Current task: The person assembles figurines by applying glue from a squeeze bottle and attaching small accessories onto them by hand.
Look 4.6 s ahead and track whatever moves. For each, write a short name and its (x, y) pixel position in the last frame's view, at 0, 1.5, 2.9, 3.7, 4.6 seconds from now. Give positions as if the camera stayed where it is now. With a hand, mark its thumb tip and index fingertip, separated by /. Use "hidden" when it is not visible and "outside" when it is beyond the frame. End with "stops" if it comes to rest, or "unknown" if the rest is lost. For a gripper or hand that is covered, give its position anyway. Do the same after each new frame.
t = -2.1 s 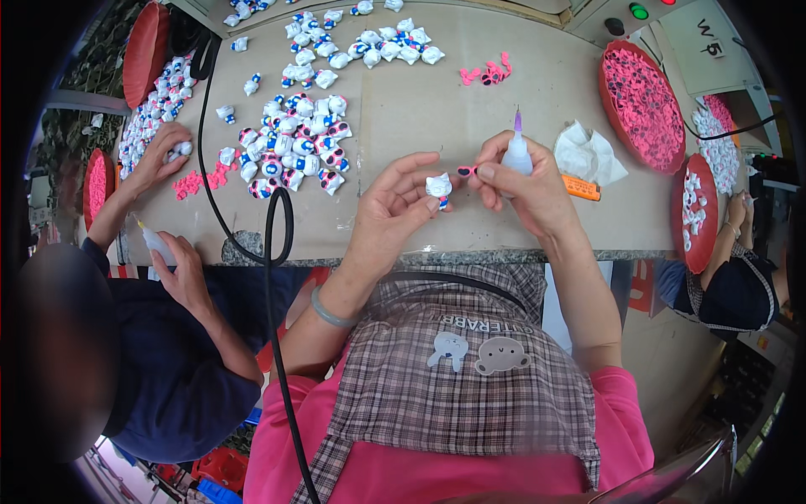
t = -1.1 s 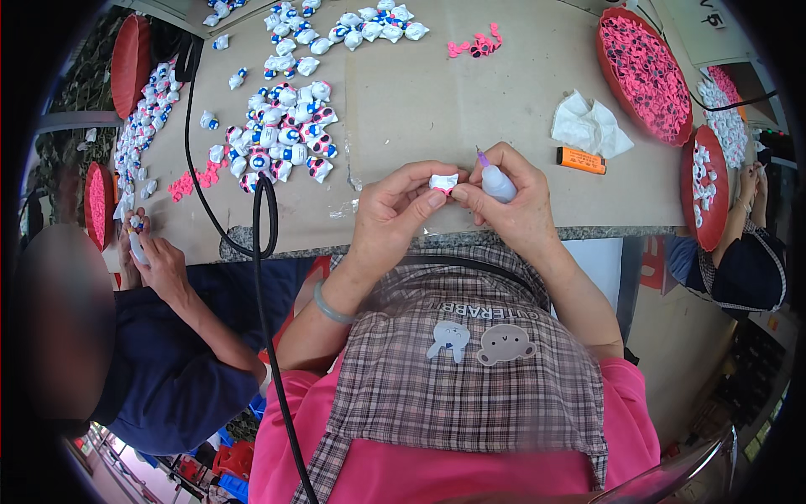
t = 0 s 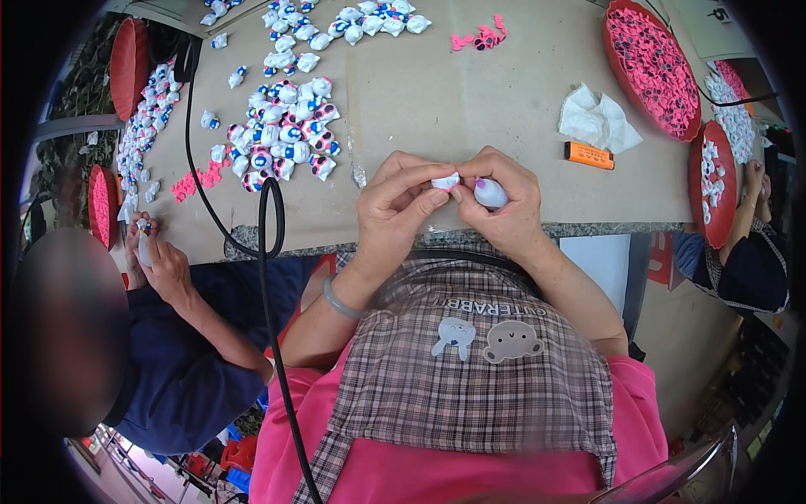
glue squeeze bottle with purple nozzle: (490, 193) (487, 182) (549, 181) (538, 186) hidden
white and blue cat figurine: (354, 33) hidden (444, 176) stops
left hand: (445, 195)/(449, 168) (360, 46)/(351, 29) (443, 190)/(445, 152) (442, 188)/(440, 153) (437, 183)/(443, 151)
right hand: (456, 188)/(459, 173) (452, 185)/(451, 172) (544, 184)/(561, 130) (526, 188)/(549, 139) unknown

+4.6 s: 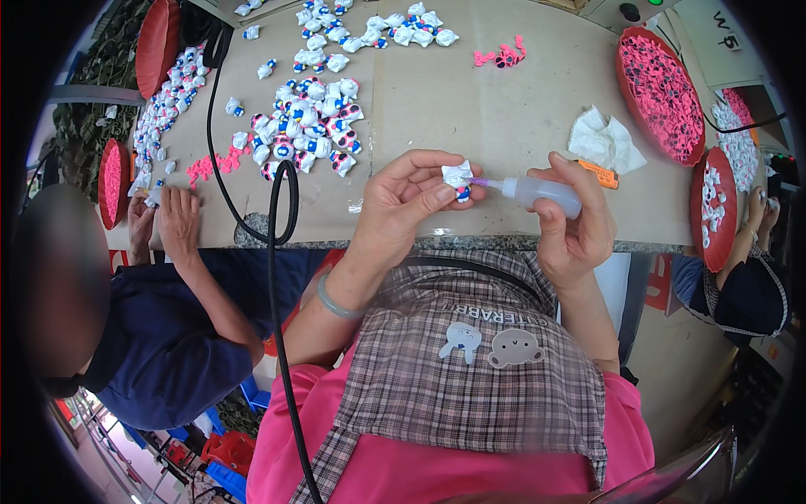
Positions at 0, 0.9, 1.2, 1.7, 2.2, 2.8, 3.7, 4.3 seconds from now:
glue squeeze bottle with purple nozzle: hidden (540, 193) (539, 186) (551, 108) (492, 65) (524, 156) (506, 186) (512, 193)
pink toy sunglasses: hidden hidden hidden hidden hidden (473, 167) (462, 190) (464, 197)
left hand: (454, 186)/(461, 158) (447, 181)/(457, 153) (449, 181)/(461, 153) (442, 182)/(453, 155) (443, 184)/(452, 157) (449, 180)/(454, 152) (459, 193)/(463, 169) (454, 197)/(460, 174)

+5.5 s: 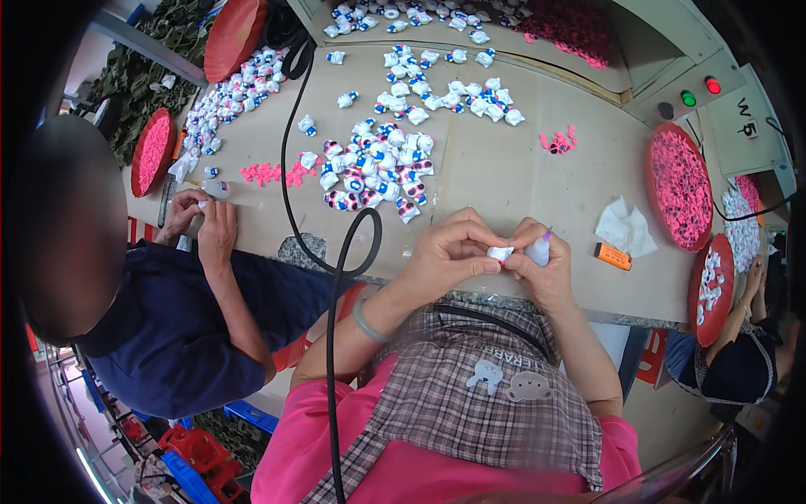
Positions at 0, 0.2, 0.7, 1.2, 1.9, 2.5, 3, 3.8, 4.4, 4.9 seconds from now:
glue squeeze bottle with purple nozzle: (539, 249) (545, 237) (571, 242) (599, 247) (618, 250) (526, 234) (517, 229) (521, 237) (513, 239) (500, 229)
white and blue cat figurine: (500, 253) (456, 206) hidden hidden (431, 186) stops
left hand: (493, 260)/(502, 241) (453, 219)/(462, 203) (504, 190)/(523, 165) (642, 124)/(635, 120) (616, 183)/(624, 164) (517, 262)/(520, 220) (505, 254)/(505, 218) (505, 267)/(510, 221) (500, 257)/(505, 222) (497, 248)/(502, 219)
right hand: (505, 261)/(509, 243) (510, 243)/(511, 222) (544, 236)/(545, 220) (581, 231)/(583, 224) (603, 240)/(596, 229) (535, 225)/(528, 181) (685, 138)/(688, 134) (682, 126)/(678, 124) (677, 138)/(676, 131) (672, 113)/(666, 125)

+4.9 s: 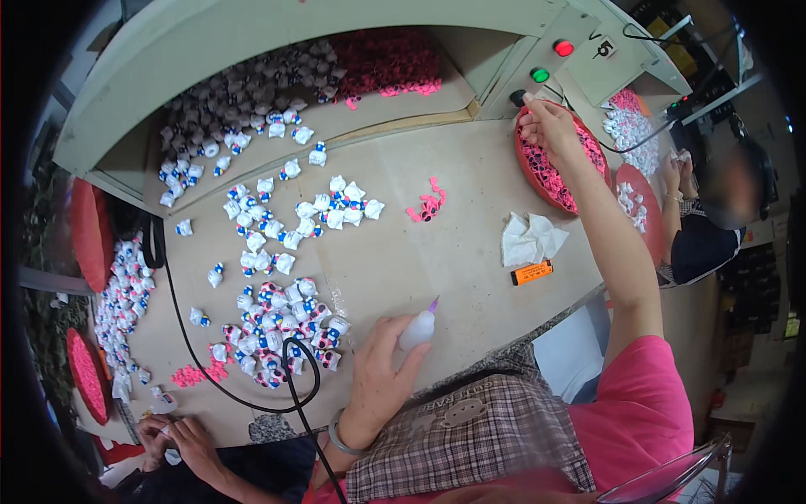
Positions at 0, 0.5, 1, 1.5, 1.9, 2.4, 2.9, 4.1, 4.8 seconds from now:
glue squeeze bottle with purple nozzle: (417, 330) (412, 322) (412, 322) (439, 315) (478, 289) (495, 265) (498, 285) (511, 338) (506, 341)
white and blue cat figurine: (374, 209) (374, 209) (374, 209) (374, 209) (374, 209) (410, 257) (452, 314) (449, 350) (444, 347)
crumpled white tissue: (531, 239) (531, 239) (531, 239) (555, 222) (543, 225) stops
left hand: (424, 346)/(414, 321) (419, 338)/(408, 314) (419, 340)/(408, 316) (449, 332)/(434, 308) (467, 306)/(456, 287) (363, 216)/(381, 193) (456, 318)/(451, 294) (445, 357)/(442, 334) (442, 353)/(437, 333)
right hand: (527, 96)/(525, 109) (517, 97)/(518, 110) (531, 111)/(529, 115) (520, 254)/(517, 238) (479, 296)/(466, 276) (504, 261)/(483, 240) (501, 289)/(488, 269) (509, 341)/(517, 308) (501, 346)/(512, 313)

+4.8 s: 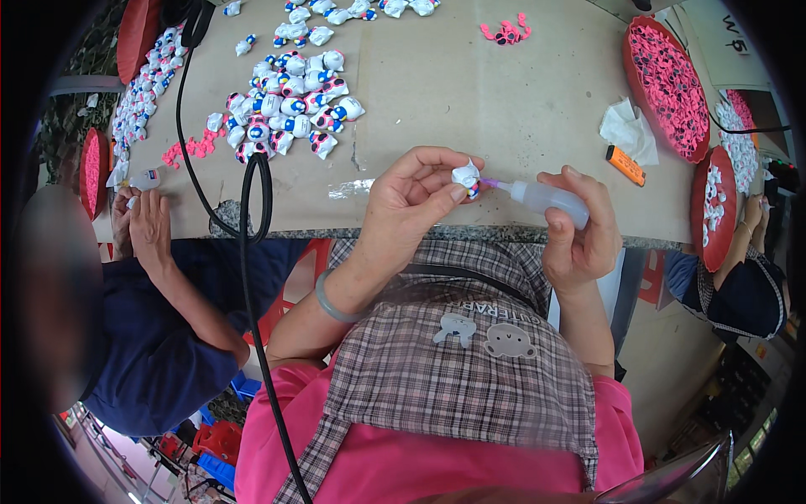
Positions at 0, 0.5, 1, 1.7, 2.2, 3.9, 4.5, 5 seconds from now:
glue squeeze bottle with purple nozzle: (549, 202) (544, 202) (542, 200) (551, 206) (552, 208) (541, 54) (531, 171) (524, 181)
white and blue cat figurine: (467, 179) (464, 176) (470, 178) (470, 182) (463, 181) (453, 168) (467, 174) (470, 179)
pink toy sunglasses: hidden hidden hidden hidden hidden (494, 60) (476, 181) (473, 185)
left hand: (462, 186)/(466, 160) (460, 184)/(463, 158) (459, 182)/(471, 158) (456, 180)/(474, 161) (451, 179)/(468, 157) (441, 172)/(459, 149) (459, 182)/(467, 151) (469, 194)/(476, 163)
right hand: (540, 206)/(570, 168) (532, 208)/(562, 170) (530, 207)/(562, 169) (539, 214)/(571, 174) (543, 213)/(573, 174) (507, 60)/(505, 61) (492, 181)/(493, 174) (485, 185)/(491, 183)

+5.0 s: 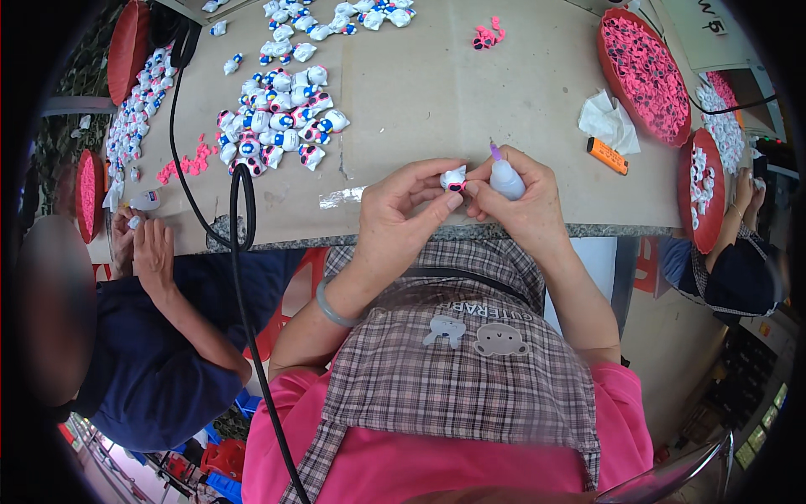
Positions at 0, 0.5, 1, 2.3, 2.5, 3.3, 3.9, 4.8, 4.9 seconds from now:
glue squeeze bottle with purple nozzle: (506, 179) (488, 192) (491, 191) (500, 198) (499, 194) (503, 187) (497, 191) (491, 194) (491, 193)
white and blue cat figurine: (453, 180) (444, 183) (441, 183) (451, 199) (449, 197) (411, 172) hidden hidden hidden
pink toy sunglasses: (457, 186) (447, 191) (446, 190) (452, 208) (450, 207) (402, 173) hidden hidden hidden
white and blue cat figurine: (320, 33) (320, 33) (320, 33) (320, 33) (320, 33) (320, 33) (320, 33) (340, 50) (355, 57)
left hand: (453, 195)/(458, 165) (443, 193)/(447, 169) (439, 195)/(442, 170) (444, 210)/(450, 188) (441, 207)/(448, 185) (389, 171)/(411, 142) (247, 113)/(251, 82) (335, 53)/(335, 40) (351, 60)/(353, 48)
right hand: (468, 185)/(475, 183) (456, 189)/(473, 177) (458, 189)/(467, 166) (456, 209)/(462, 191) (457, 207)/(462, 190) (463, 200)/(459, 161) (459, 199)/(458, 173) (454, 203)/(452, 179) (454, 203)/(452, 179)

